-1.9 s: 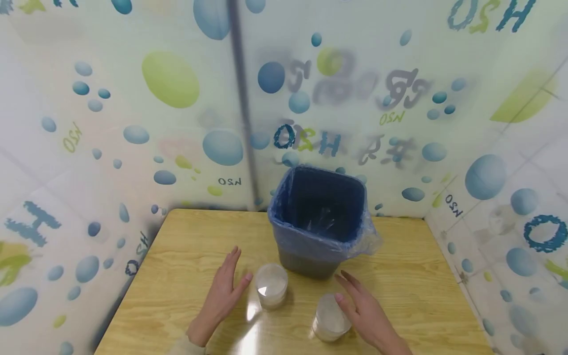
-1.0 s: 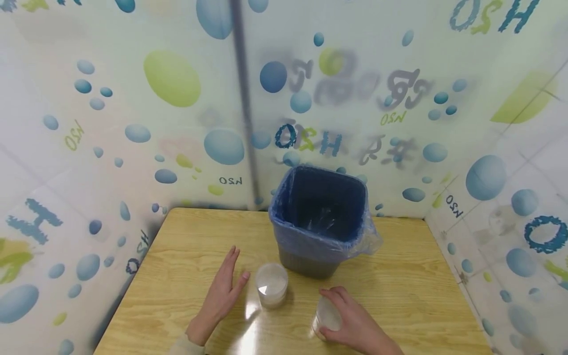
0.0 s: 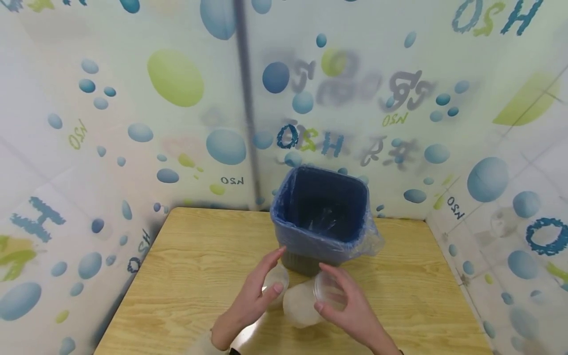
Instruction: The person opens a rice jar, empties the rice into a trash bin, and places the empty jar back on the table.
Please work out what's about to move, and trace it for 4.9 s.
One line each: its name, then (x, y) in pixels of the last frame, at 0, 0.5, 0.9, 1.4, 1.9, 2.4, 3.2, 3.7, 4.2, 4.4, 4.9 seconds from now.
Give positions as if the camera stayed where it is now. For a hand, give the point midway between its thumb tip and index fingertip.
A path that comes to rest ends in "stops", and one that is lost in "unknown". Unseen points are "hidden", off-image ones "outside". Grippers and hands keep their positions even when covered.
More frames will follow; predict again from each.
clear plastic rice jar: (311, 301) (302, 285) (301, 271) (302, 267) (302, 263) (301, 267) (298, 267) (299, 263) (297, 265) (297, 267) (296, 271)
clear plastic jar lid: (330, 290) (327, 276) (324, 263) (322, 259) (320, 254) (317, 258) (315, 259) (318, 257) (320, 263) (320, 265) (319, 268)
left hand: (278, 267) (288, 266) (299, 271) (302, 264) (303, 260) (303, 266) (299, 265) (297, 259) (298, 264) (299, 267) (298, 269)
right hand: (312, 285) (309, 271) (308, 255) (306, 251) (306, 239) (303, 247) (306, 255) (306, 250) (308, 261) (310, 266) (308, 273)

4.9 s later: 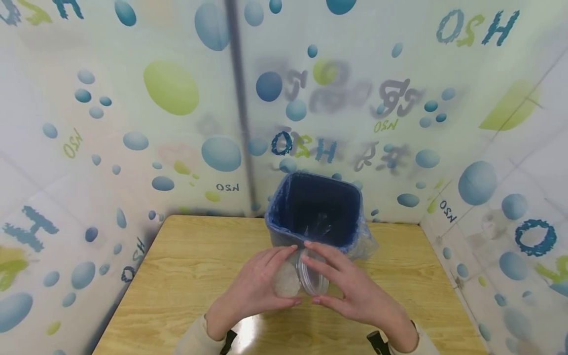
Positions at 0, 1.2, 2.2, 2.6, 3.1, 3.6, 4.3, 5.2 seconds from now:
right hand: (303, 278) (299, 256) (300, 271) (311, 253) (302, 252) (302, 259) (301, 268) (304, 251)

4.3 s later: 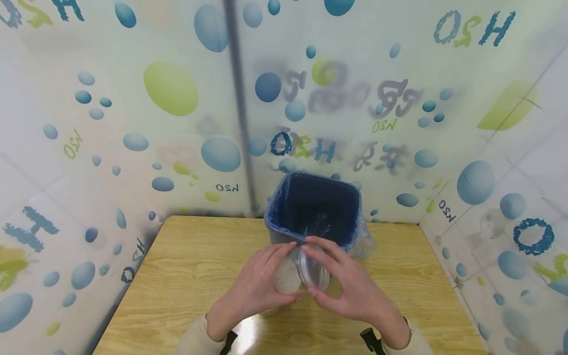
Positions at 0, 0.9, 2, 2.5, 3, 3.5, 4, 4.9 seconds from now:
right hand: (300, 267) (303, 250) (302, 270) (307, 250) (303, 257) (304, 263) (302, 259) (305, 257)

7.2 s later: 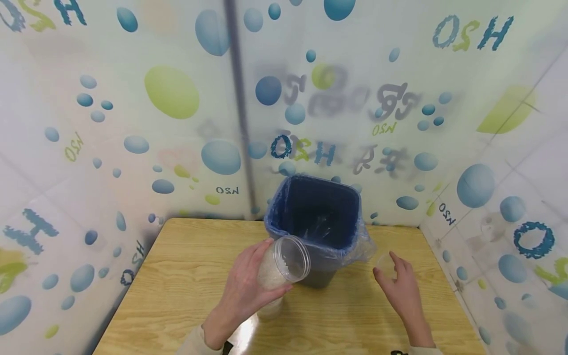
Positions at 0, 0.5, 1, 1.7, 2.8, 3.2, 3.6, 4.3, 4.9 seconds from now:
clear plastic rice jar: (282, 264) (281, 264) (279, 263) (278, 263) (272, 257) (268, 245) (259, 225) (262, 211) (270, 204)
clear plastic jar lid: (386, 267) (380, 287) (377, 294) (376, 298) (376, 298) (376, 298) hidden hidden hidden
left hand: (276, 265) (275, 264) (273, 263) (273, 262) (267, 257) (262, 245) (254, 225) (256, 212) (266, 205)
right hand: (379, 260) (372, 279) (371, 289) (374, 272) (351, 227) stops

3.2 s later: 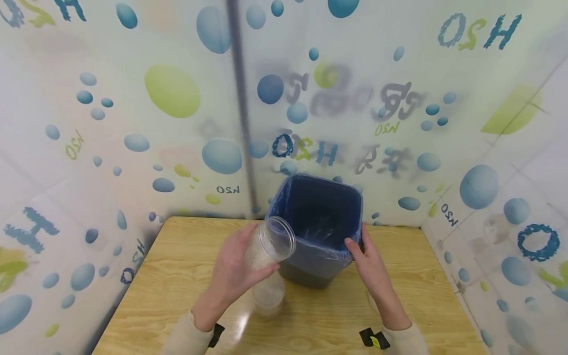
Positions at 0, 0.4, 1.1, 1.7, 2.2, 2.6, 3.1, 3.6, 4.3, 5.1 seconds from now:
clear plastic rice jar: (269, 246) (260, 225) (263, 211) (271, 204) (271, 203) (273, 202) (276, 204) stops
left hand: (263, 245) (255, 225) (257, 212) (267, 205) (269, 204) (269, 201) (268, 200) (268, 199) (269, 199) (264, 200)

